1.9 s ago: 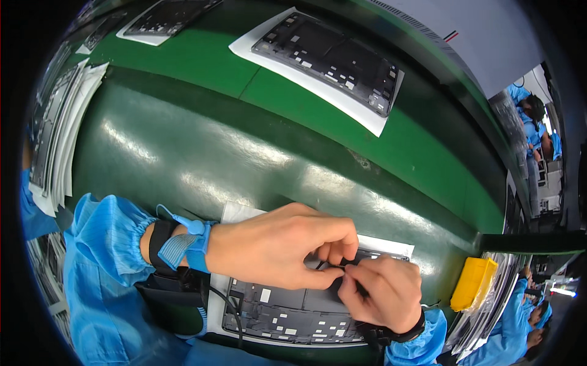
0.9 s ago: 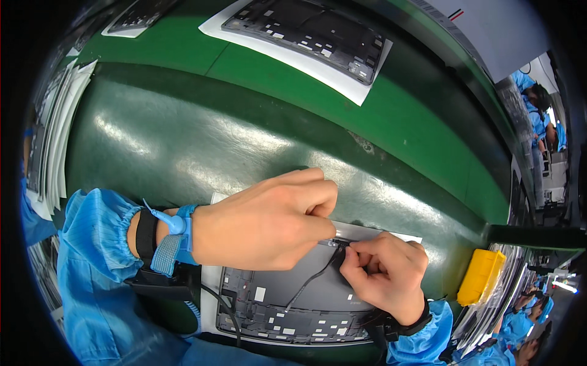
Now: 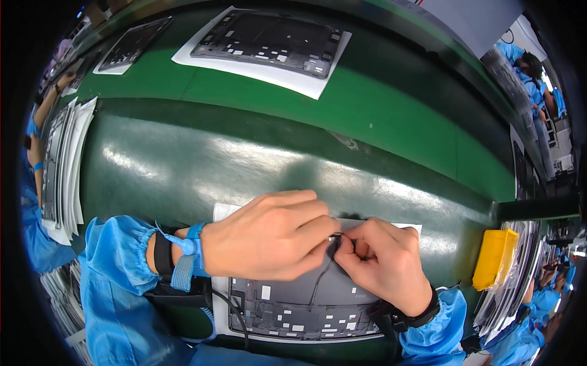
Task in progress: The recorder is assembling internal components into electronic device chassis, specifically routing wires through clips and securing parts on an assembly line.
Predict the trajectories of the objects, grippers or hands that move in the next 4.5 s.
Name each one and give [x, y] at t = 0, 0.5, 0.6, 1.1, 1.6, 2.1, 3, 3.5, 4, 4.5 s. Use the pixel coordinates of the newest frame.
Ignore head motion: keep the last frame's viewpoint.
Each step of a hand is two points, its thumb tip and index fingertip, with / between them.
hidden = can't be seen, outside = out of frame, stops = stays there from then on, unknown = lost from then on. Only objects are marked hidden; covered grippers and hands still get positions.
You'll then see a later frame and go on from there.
black tablet chassis on white sheet: [310, 282] [310, 282] [310, 282] [310, 282] [310, 282] [310, 282] [370, 100] [371, 68] stops
black tablet chassis on white sheet: hidden hidden hidden hidden hidden hidden [529, 184] [529, 184] [513, 156] [520, 173]
short black flat cable: [323, 272] [320, 273] [321, 272] [328, 270] [331, 270] [347, 276] [384, 86] hidden hidden hidden
left hand: [312, 245]/[329, 238] [328, 242]/[326, 234] [328, 241]/[325, 233] [335, 239]/[334, 235] [340, 241]/[340, 234] [288, 209]/[258, 212] [328, 42]/[334, 21] [468, 118]/[457, 101] [499, 168]/[492, 170] [500, 128]/[495, 119]
right hand: [347, 239]/[356, 243] [352, 240]/[360, 243] [353, 243]/[361, 245] [359, 242]/[372, 248] [364, 241]/[376, 247] [414, 271]/[422, 275] [403, 279]/[413, 285] [377, 304]/[390, 305] [339, 324]/[339, 309] [377, 322]/[389, 320]

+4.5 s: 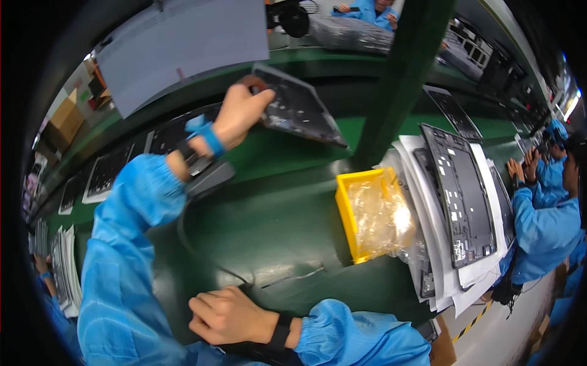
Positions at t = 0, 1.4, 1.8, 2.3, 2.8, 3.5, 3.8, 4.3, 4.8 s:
black tablet chassis on white sheet: [298, 108] [221, 284] [238, 287] stops
short black flat cable: [292, 277] [348, 266] [278, 289] [222, 280] [229, 271] [240, 281] stops
thin red wire with white connector: hidden hidden [167, 215] [166, 220] [169, 221] [178, 221] [176, 220] [174, 217] [185, 218]
left hand: [270, 94]/[266, 91] [175, 243]/[171, 235] [174, 253]/[170, 247] [191, 255]/[188, 246] [199, 250]/[201, 233] [207, 255]/[215, 237] [208, 258]/[217, 241] [215, 249]/[212, 240] [218, 245]/[209, 241]
right hand: [196, 315]/[205, 314] [365, 263]/[368, 252] [270, 284]/[264, 276] [223, 247]/[213, 238] [226, 244]/[222, 238] [238, 243]/[242, 239] [240, 242]/[235, 235] [239, 240]/[238, 237] [238, 242]/[239, 239]

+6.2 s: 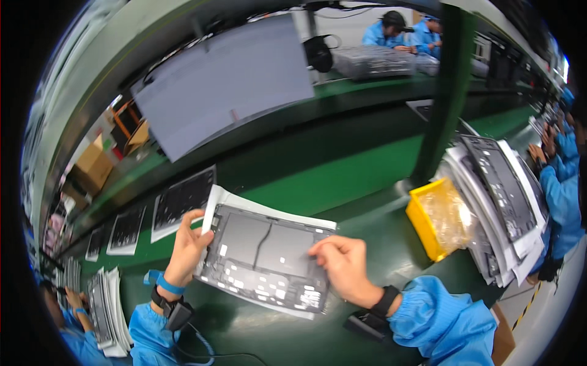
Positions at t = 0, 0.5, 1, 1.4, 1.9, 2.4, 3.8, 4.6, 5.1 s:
black tablet chassis on white sheet: [264, 256] [257, 182] stops
black tablet chassis on white sheet: [427, 112] [427, 112] [427, 112] [461, 122] [461, 127] [446, 129] [374, 122] [266, 281] [291, 295]
short black flat cable: [262, 242] [309, 153] hidden hidden hidden hidden hidden hidden hidden
left hand: [213, 230]/[207, 211] [277, 144]/[274, 127] [419, 135]/[410, 143] [433, 137]/[422, 139] [436, 136]/[425, 141] [413, 120]/[403, 119] [341, 117]/[341, 120] [219, 321]/[224, 310] [213, 322]/[205, 325]
right hand: [318, 247]/[312, 252] [292, 284]/[299, 287] [291, 312]/[294, 301] [296, 307]/[298, 298] [303, 299]/[301, 292] [309, 297]/[304, 291] [328, 279]/[336, 277] [348, 261]/[346, 267] [443, 96]/[440, 100]

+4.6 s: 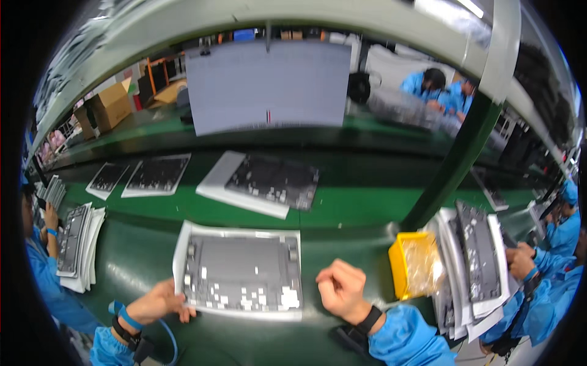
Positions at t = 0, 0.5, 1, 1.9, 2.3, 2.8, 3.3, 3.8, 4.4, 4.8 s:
black tablet chassis on white sheet: [240, 272] [261, 292] stops
small clear zip bag: hidden hidden outside [421, 205] [395, 280] [385, 277] [388, 275] [384, 267] [382, 303] [371, 283]
bunch of short black cables: hidden hidden [371, 4] [426, 222] [387, 287] [363, 299] [365, 296] [356, 293] [358, 312] [344, 279]
left hand: [183, 296]/[190, 287] [176, 295]/[166, 295] [121, 263]/[118, 269] [229, 309]/[250, 278] [360, 264]/[355, 271] [394, 293]/[375, 276] [404, 281]/[383, 271] [399, 269]/[381, 269] [390, 293]/[378, 290] [362, 246]/[356, 243]
right hand: [325, 275]/[322, 279] [455, 157]/[451, 159] outside [532, 119]/[514, 108] [458, 273]/[455, 267] [389, 270]/[385, 273] [404, 252]/[400, 263] [412, 272]/[408, 289] [391, 286]/[387, 299] [381, 310]/[386, 320]

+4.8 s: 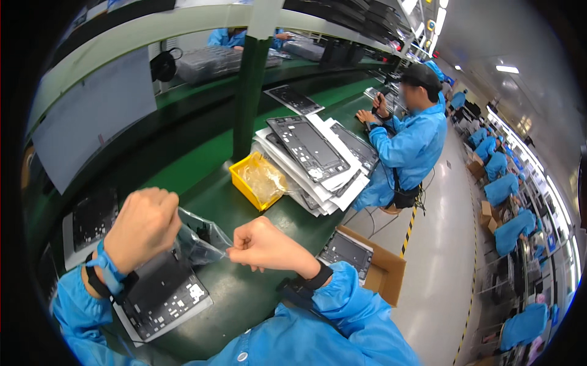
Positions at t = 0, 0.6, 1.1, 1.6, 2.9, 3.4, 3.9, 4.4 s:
small clear zip bag: [202, 238] [234, 206] [226, 209] [259, 203] hidden outside hidden hidden
bunch of short black cables: [200, 245] [225, 230] [224, 216] [232, 217] [230, 227] stops
left hand: [176, 215]/[166, 216] [187, 176]/[181, 182] [187, 199]/[204, 207] [202, 206]/[206, 209] unknown
right hand: [229, 252]/[242, 257] [248, 231]/[219, 233] [247, 184]/[258, 207] [272, 168]/[291, 188] [256, 232]/[255, 223] [251, 264]/[261, 228] [244, 268]/[253, 233] [314, 170]/[335, 131]

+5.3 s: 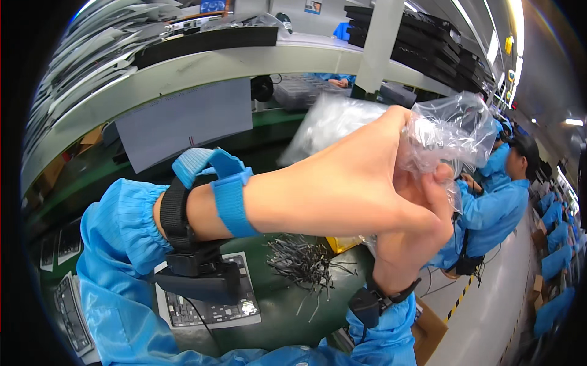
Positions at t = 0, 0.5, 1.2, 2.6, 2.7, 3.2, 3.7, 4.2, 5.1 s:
black tablet chassis on white sheet: [209, 295] [209, 295] [209, 295] [209, 295] [209, 295] [211, 291] [212, 302] [204, 307] [199, 308]
short black flat cable: hidden hidden hidden [336, 272] [336, 272] [355, 260] [352, 255] [266, 264] [200, 282]
large crumpled translucent plastic bag: [413, 133] [383, 239] [410, 154] hidden hidden hidden [390, 19] hidden hidden
left hand: [422, 205]/[417, 132] [403, 198]/[406, 192] [390, 115]/[442, 135] unknown
right hand: [438, 183]/[444, 160] [352, 213]/[351, 186] [380, 151]/[393, 118] [292, 290]/[306, 258] [294, 286]/[306, 254] [359, 263]/[360, 255] [360, 257]/[358, 253] [269, 259]/[272, 253] [208, 274]/[203, 270]

